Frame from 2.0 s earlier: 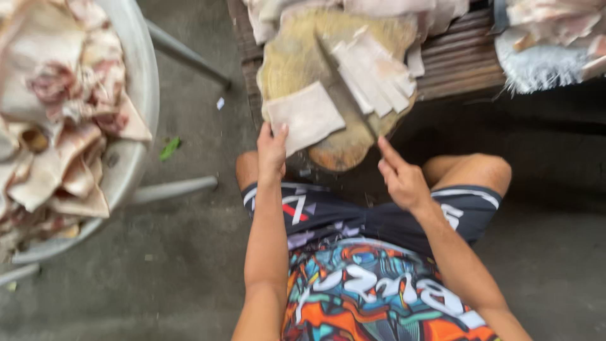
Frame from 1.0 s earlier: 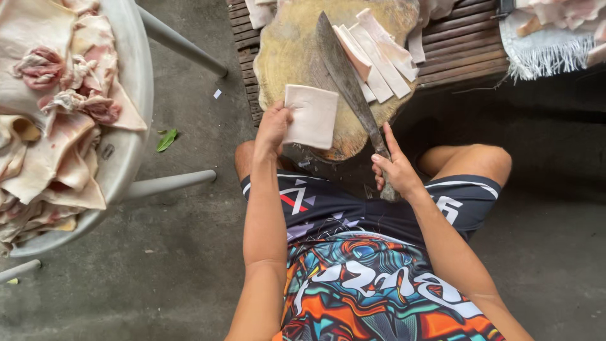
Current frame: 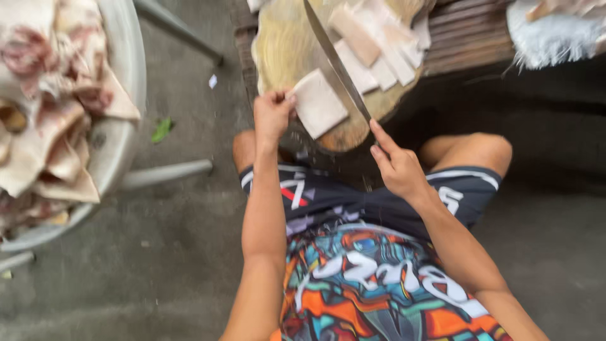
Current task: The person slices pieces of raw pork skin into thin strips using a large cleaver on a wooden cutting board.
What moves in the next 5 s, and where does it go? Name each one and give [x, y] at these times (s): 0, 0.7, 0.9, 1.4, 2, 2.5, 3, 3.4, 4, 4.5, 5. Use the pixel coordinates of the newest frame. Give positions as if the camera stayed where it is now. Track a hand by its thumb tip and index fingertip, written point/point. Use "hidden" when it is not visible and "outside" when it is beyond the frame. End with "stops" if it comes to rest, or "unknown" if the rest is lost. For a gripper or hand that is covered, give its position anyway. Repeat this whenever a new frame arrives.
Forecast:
large cleaver: [343, 74] [338, 54] [371, 67] [353, 59] [468, 27] [447, 29] [459, 67] [429, 63] [406, 44] [406, 45] [376, 40]
small pale pork skin piece: [319, 104] [318, 102] [316, 103] [331, 94] hidden hidden hidden hidden hidden hidden hidden
bunch of pork skin strips: [379, 45] [379, 45] [379, 45] [379, 45] [383, 34] [378, 38] [381, 44] [351, 78] [357, 75] [360, 57] [355, 6]
left hand: [294, 93]/[294, 89] [295, 96]/[295, 88] [283, 104]/[284, 92] [320, 101]/[311, 72] [344, 107]/[416, 54] [360, 103]/[399, 21] [380, 87]/[385, 18] [332, 122]/[364, 55] [330, 113]/[367, 66] [346, 81]/[356, 60] [341, 70]/[335, 51]
right hand: [375, 153]/[375, 124] [373, 148]/[373, 116] [378, 169]/[390, 143] [371, 145]/[379, 112] [435, 119]/[462, 91] [420, 103]/[447, 75] [428, 137]/[459, 109] [414, 135]/[436, 105] [399, 117]/[416, 88] [400, 124]/[415, 96] [395, 126]/[401, 99]

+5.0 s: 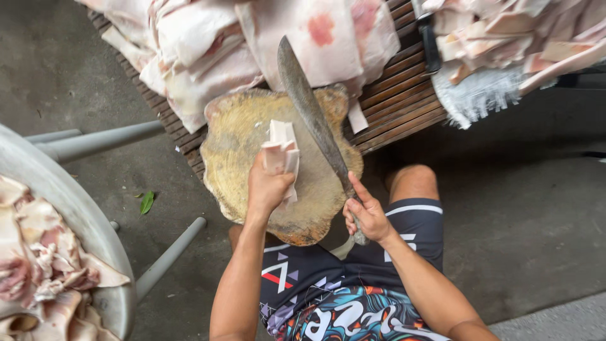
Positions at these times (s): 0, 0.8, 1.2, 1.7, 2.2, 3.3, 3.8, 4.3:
large cleaver: [315, 123] outside [473, 10] outside [434, 27] [285, 158] [449, 278] [288, 164]
single short pork skin strip: [357, 117] [357, 117] [378, 117] hidden hidden hidden hidden hidden
pork skin sheet with red mark: [301, 40] [301, 40] [301, 40] [301, 40] [308, 43] [282, 163] [280, 165] [277, 173]
left hand: [290, 174]/[279, 151] [428, 50]/[404, 39] [373, 103]/[358, 107] [369, 15]/[338, 8] [287, 54]/[277, 54] [252, 171]/[247, 161] [249, 173]/[243, 161] [249, 185]/[241, 174]
right hand: [352, 204]/[352, 174] outside [492, 146]/[509, 103] [563, 119]/outside [435, 162]/[455, 123] [331, 220]/[325, 200] [382, 316]/[400, 330] [333, 216]/[324, 200]

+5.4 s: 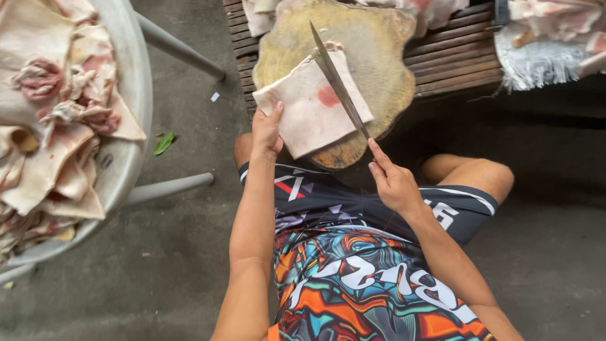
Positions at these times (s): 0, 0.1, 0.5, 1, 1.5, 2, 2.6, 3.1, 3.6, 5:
large cleaver: [343, 93] [339, 77] [329, 79] [333, 96] [355, 131] [351, 83] [351, 85] [359, 69] [323, 97] [336, 88]
pork skin sheet with red mark: [311, 104] [318, 100] [315, 100] [314, 109] [318, 110] [311, 112] [322, 120] stops
left hand: [285, 102]/[279, 89] [291, 100]/[285, 88] [287, 97]/[284, 85] [287, 98]/[280, 85] [299, 113]/[293, 113] [288, 128]/[282, 123] [297, 133]/[291, 131] [304, 119]/[303, 119] [300, 121]/[299, 120] [310, 117]/[309, 117]
right hand: [372, 166]/[372, 138] [373, 166]/[373, 138] [366, 156]/[365, 125] [363, 163]/[359, 141] [371, 180]/[372, 152] [382, 139]/[379, 114] [376, 178]/[376, 158] [382, 145]/[384, 117] [356, 170]/[355, 142] [365, 165]/[365, 137]

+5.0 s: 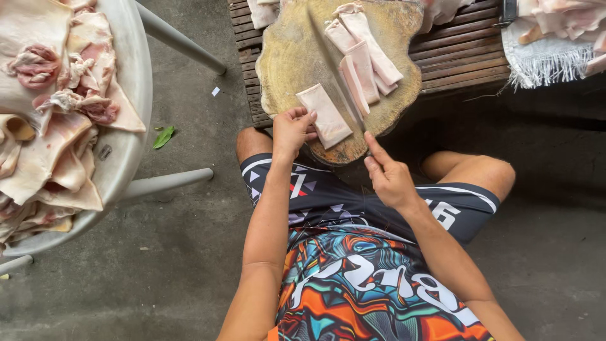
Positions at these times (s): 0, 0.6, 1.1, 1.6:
large cleaver: [341, 83] [321, 98] [412, 65] [413, 64]
left hand: [313, 113]/[311, 113] [298, 118]/[299, 120] [329, 106]/[342, 71] [338, 115]/[370, 65]
right hand: [368, 162]/[368, 134] [354, 171]/[354, 142] [398, 152]/[401, 138] [398, 141]/[401, 139]

